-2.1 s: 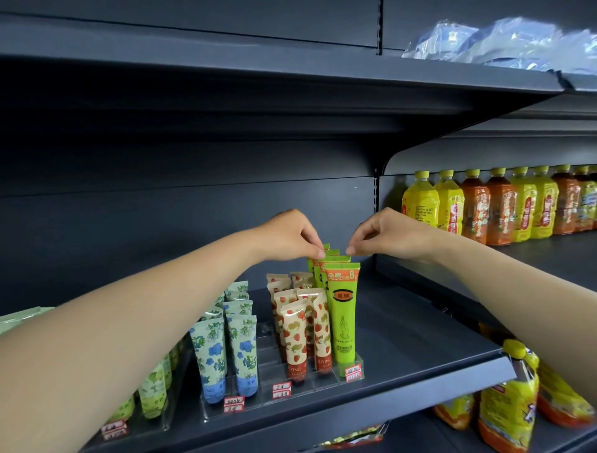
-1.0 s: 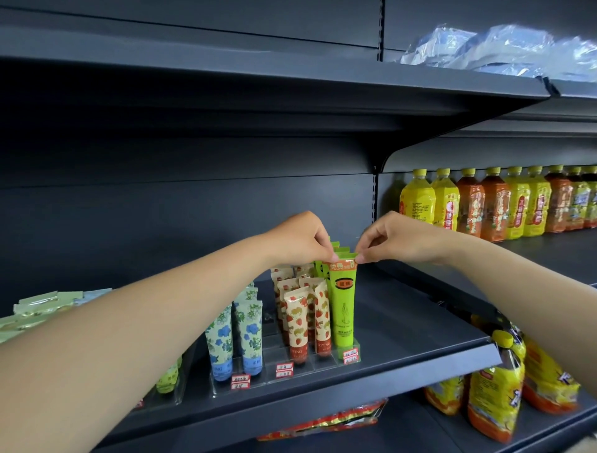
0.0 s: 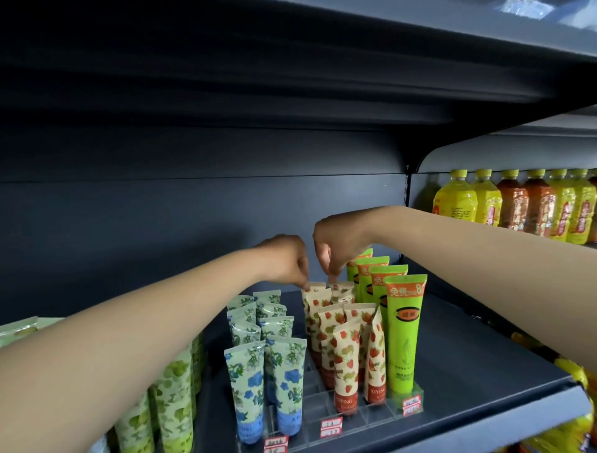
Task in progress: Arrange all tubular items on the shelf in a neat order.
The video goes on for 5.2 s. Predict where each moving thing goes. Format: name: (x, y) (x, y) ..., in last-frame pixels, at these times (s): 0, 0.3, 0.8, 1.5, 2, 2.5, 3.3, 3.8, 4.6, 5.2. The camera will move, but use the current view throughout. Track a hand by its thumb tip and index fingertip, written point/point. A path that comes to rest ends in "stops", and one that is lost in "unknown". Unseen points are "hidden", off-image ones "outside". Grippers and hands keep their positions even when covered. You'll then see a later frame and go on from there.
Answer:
left hand: (312, 284)/(307, 282) (308, 287)/(300, 282) (313, 286)/(307, 283) (316, 283)/(313, 281) (327, 294)/(316, 294) (323, 295)/(316, 295) (341, 308)/(330, 306) (332, 310)/(326, 309) (360, 314)/(347, 316) (350, 326)/(344, 329)
right hand: (326, 280)/(329, 276) (327, 283)/(331, 281) (326, 287)/(329, 284) (324, 277)/(326, 278) (343, 291)/(345, 294) (335, 295)/(336, 291) (351, 307)/(357, 304) (349, 310)/(351, 305) (372, 318)/(366, 316) (362, 324)/(361, 319)

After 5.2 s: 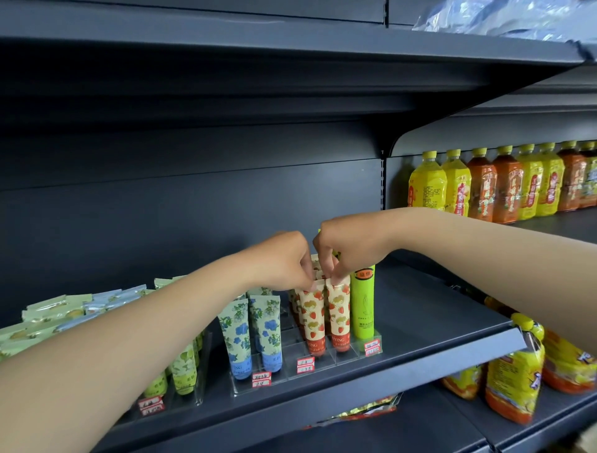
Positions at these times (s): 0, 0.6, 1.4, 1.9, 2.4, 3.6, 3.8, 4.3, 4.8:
left hand: (317, 286)/(313, 288) (320, 287)/(314, 289) (234, 255)/(233, 250) (226, 269)/(228, 271) (231, 271)/(230, 269) (239, 274)/(241, 273) (236, 284)/(239, 282) (239, 290)/(238, 290) (240, 288)/(236, 291)
right hand: (326, 283)/(327, 281) (324, 285)/(325, 282) (271, 248)/(267, 249) (251, 270)/(254, 263) (252, 260)/(254, 260) (250, 270)/(250, 269) (250, 279)/(253, 278) (253, 286)/(257, 283) (251, 286)/(257, 284)

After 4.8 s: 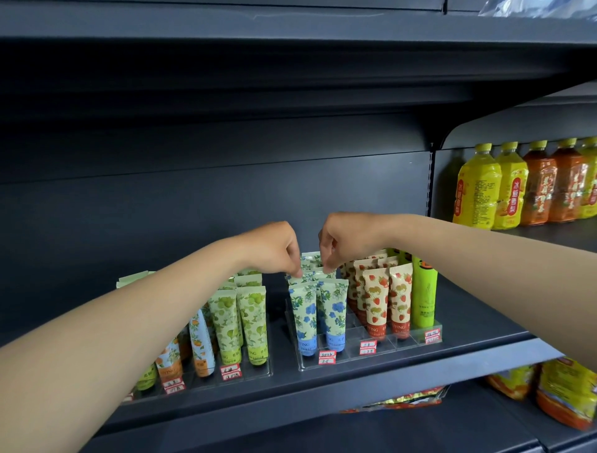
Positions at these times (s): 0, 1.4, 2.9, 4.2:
left hand: (306, 272)/(301, 274) (310, 275)/(308, 275) (299, 264)/(296, 265) (318, 284)/(314, 285)
right hand: (316, 271)/(323, 269) (324, 272)/(331, 269) (314, 262)/(317, 262) (327, 282)/(332, 281)

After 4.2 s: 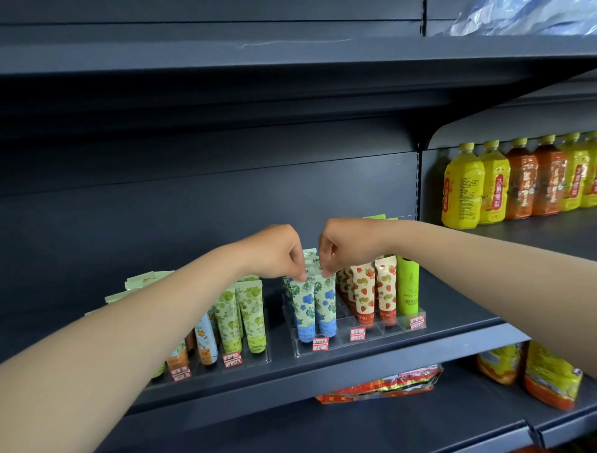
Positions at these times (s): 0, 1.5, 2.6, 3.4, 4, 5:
left hand: (309, 277)/(306, 278) (228, 262)/(232, 256) (231, 259)/(232, 260) (234, 267)/(235, 269) (232, 266)/(234, 264) (233, 277)/(232, 280)
right hand: (318, 275)/(322, 274) (250, 249)/(250, 248) (242, 257)/(243, 258) (246, 267)/(250, 266) (242, 259)/(242, 260) (245, 272)/(245, 277)

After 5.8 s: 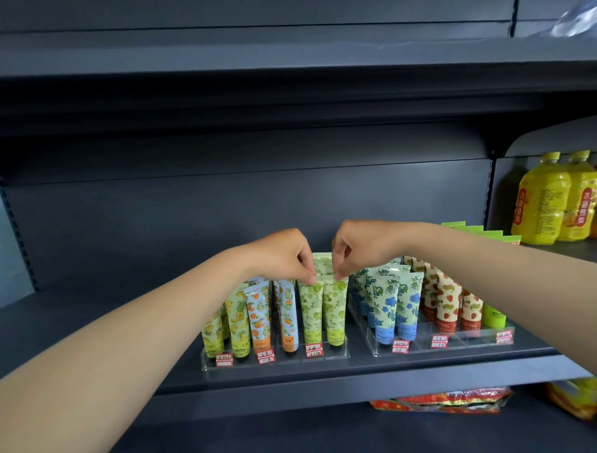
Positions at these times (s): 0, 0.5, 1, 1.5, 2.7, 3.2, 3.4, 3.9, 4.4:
left hand: (319, 281)/(317, 282) (322, 279)/(319, 279) (266, 250)/(268, 252) (270, 261)/(271, 263) (269, 259)/(273, 262) (269, 257)/(270, 258) (268, 263)/(271, 264) stops
right hand: (329, 279)/(333, 280) (327, 272)/(330, 274) (283, 251)/(282, 251) (278, 261)/(277, 259) (277, 262)/(279, 260) (275, 258)/(277, 259) (275, 268)/(276, 266) stops

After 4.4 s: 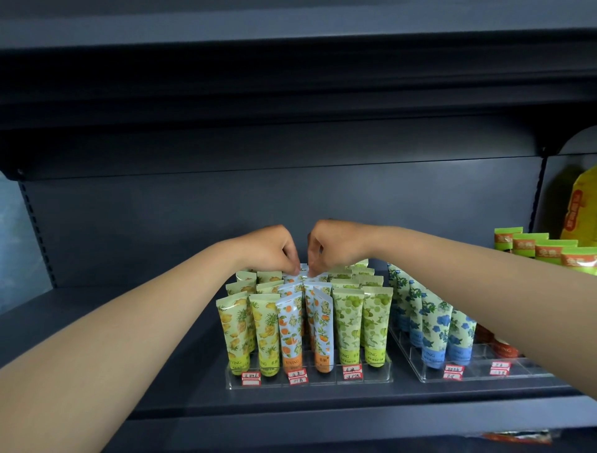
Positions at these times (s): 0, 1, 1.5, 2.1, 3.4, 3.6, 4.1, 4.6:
left hand: (301, 271)/(301, 274) (299, 284)/(303, 288) (305, 284)/(308, 288) (308, 280)/(298, 287) (298, 248)/(299, 251) (297, 252)/(299, 253) (334, 259)/(334, 258) (343, 269)/(344, 271)
right hand: (305, 275)/(310, 272) (308, 285)/(314, 283) (309, 285)/(312, 284) (306, 289)/(318, 286) (324, 250)/(327, 249) (328, 258)/(329, 258) (342, 257)/(340, 255) (352, 261)/(350, 259)

